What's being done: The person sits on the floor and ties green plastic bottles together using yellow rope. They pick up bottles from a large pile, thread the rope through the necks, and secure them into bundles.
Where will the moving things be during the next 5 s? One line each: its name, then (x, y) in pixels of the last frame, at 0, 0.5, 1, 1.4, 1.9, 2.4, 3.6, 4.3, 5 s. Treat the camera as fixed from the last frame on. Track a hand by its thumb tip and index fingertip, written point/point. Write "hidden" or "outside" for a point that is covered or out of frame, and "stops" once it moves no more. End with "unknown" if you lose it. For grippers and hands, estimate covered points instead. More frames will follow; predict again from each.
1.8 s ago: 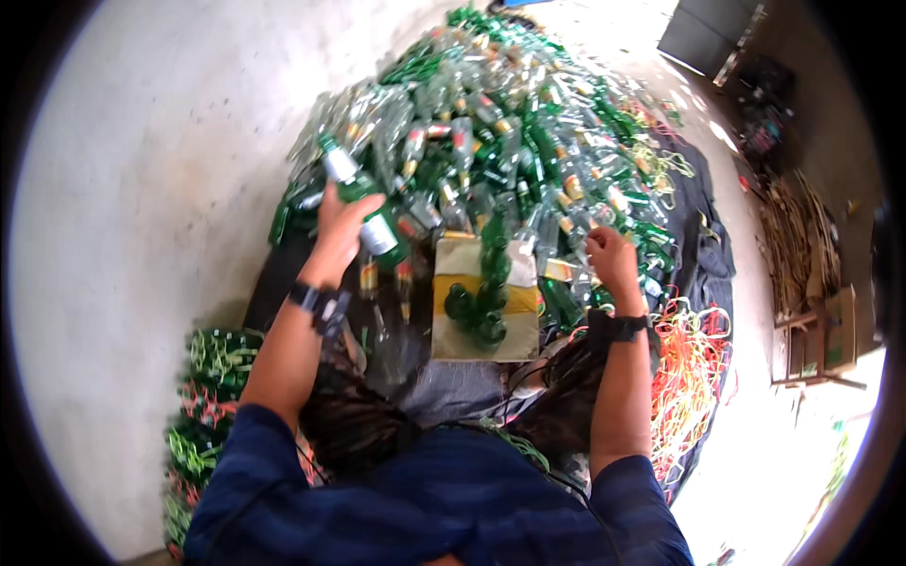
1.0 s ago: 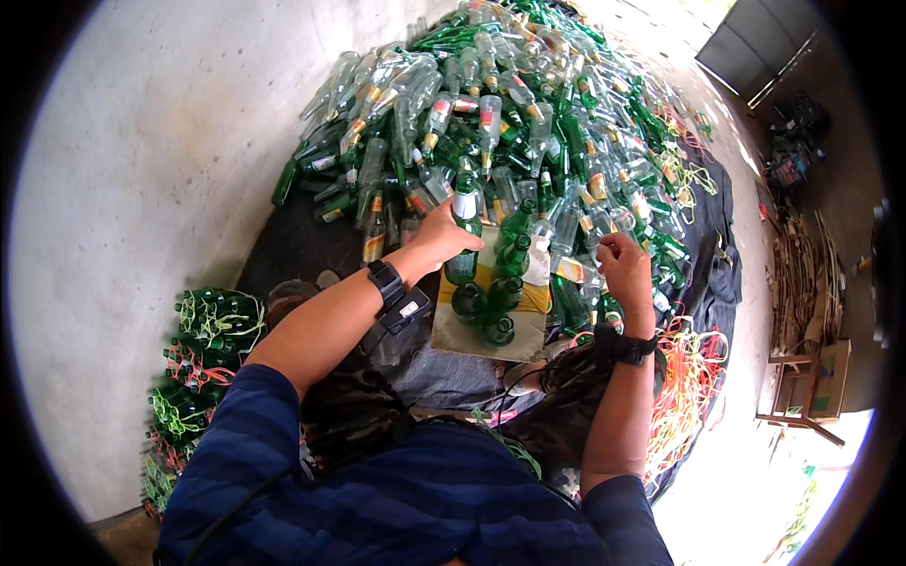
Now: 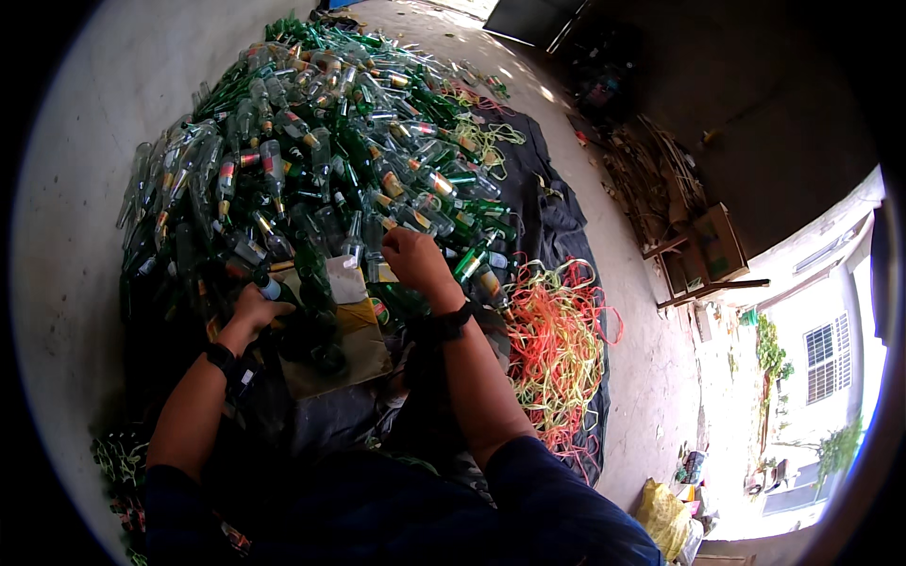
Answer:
left hand: (291, 309)/(283, 283) (295, 305)/(291, 279) (293, 306)/(283, 283) (294, 304)/(283, 281) (298, 313)/(287, 289) (299, 313)/(288, 289) (262, 313)/(263, 291) (158, 288)/(160, 281) (205, 321)/(203, 308)

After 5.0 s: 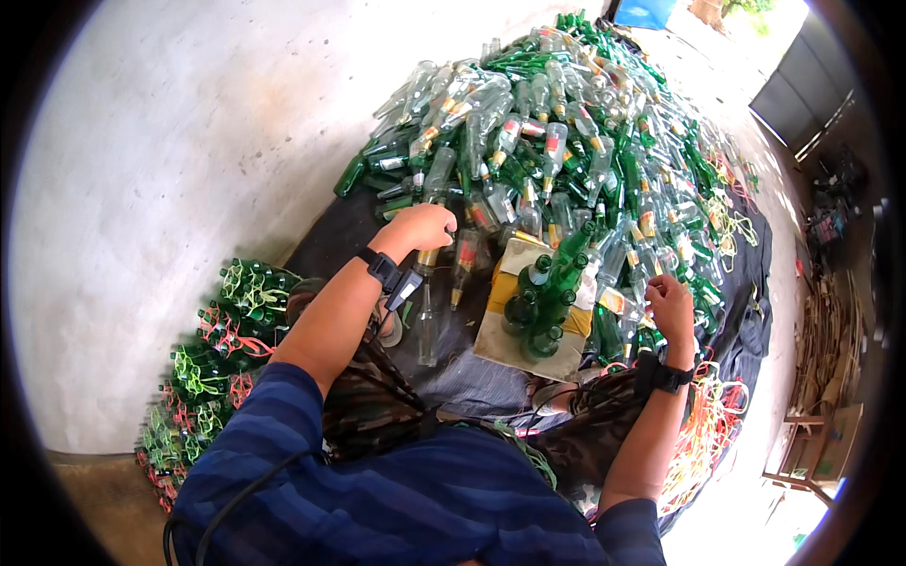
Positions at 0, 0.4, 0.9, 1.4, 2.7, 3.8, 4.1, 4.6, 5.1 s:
green glass bottle with red and green label: (603, 331) (603, 331) (603, 331) (603, 331) (596, 329) (607, 336) (659, 295) (654, 208) (605, 207)
left hand: (446, 241)/(449, 229) (459, 239)/(463, 228) (483, 228)/(483, 215) (496, 202)/(495, 194) (499, 212)/(495, 204) (512, 212)/(512, 210) (531, 196)/(535, 194) (552, 180)/(554, 162) (542, 156)/(549, 168)
right hand: (651, 288)/(651, 286) (666, 298)/(664, 295) (692, 332)/(692, 330) (690, 312)/(685, 309) (576, 349)/(592, 343) (612, 350)/(613, 355) (670, 329)/(668, 334) (653, 275)/(674, 245) (639, 255)/(652, 221)

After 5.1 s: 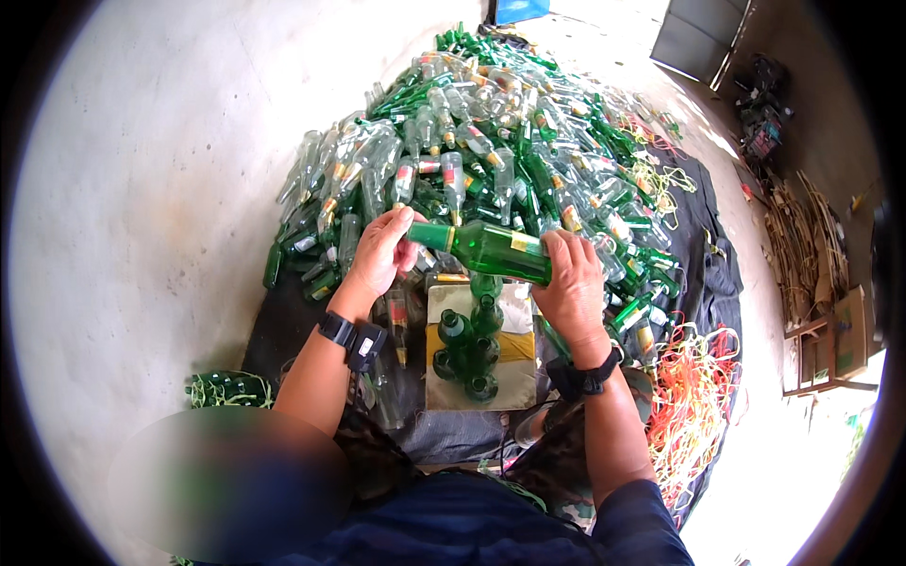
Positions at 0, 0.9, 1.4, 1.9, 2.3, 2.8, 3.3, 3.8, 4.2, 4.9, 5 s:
green glass bottle with red and green label: (484, 248) (414, 227) (436, 277) (452, 288) stops
left hand: (410, 214)/(425, 221) (371, 207)/(373, 220) (431, 242)/(417, 246) (454, 262)/(441, 261) (462, 270)/(447, 269) (466, 277)/(448, 276) (465, 288)/(453, 272) (464, 281)/(447, 251) (438, 251)/(430, 246) (413, 244)/(406, 237) (415, 243)/(409, 237)
right hand: (548, 275)/(548, 236) (588, 260)/(601, 230) (581, 265)/(584, 246) (582, 267)/(584, 254) (584, 267)/(584, 258) (582, 267)/(582, 258) (584, 268)/(583, 260) (606, 271)/(606, 262) (624, 285)/(625, 277) (629, 292)/(631, 283) (630, 296)/(633, 287)

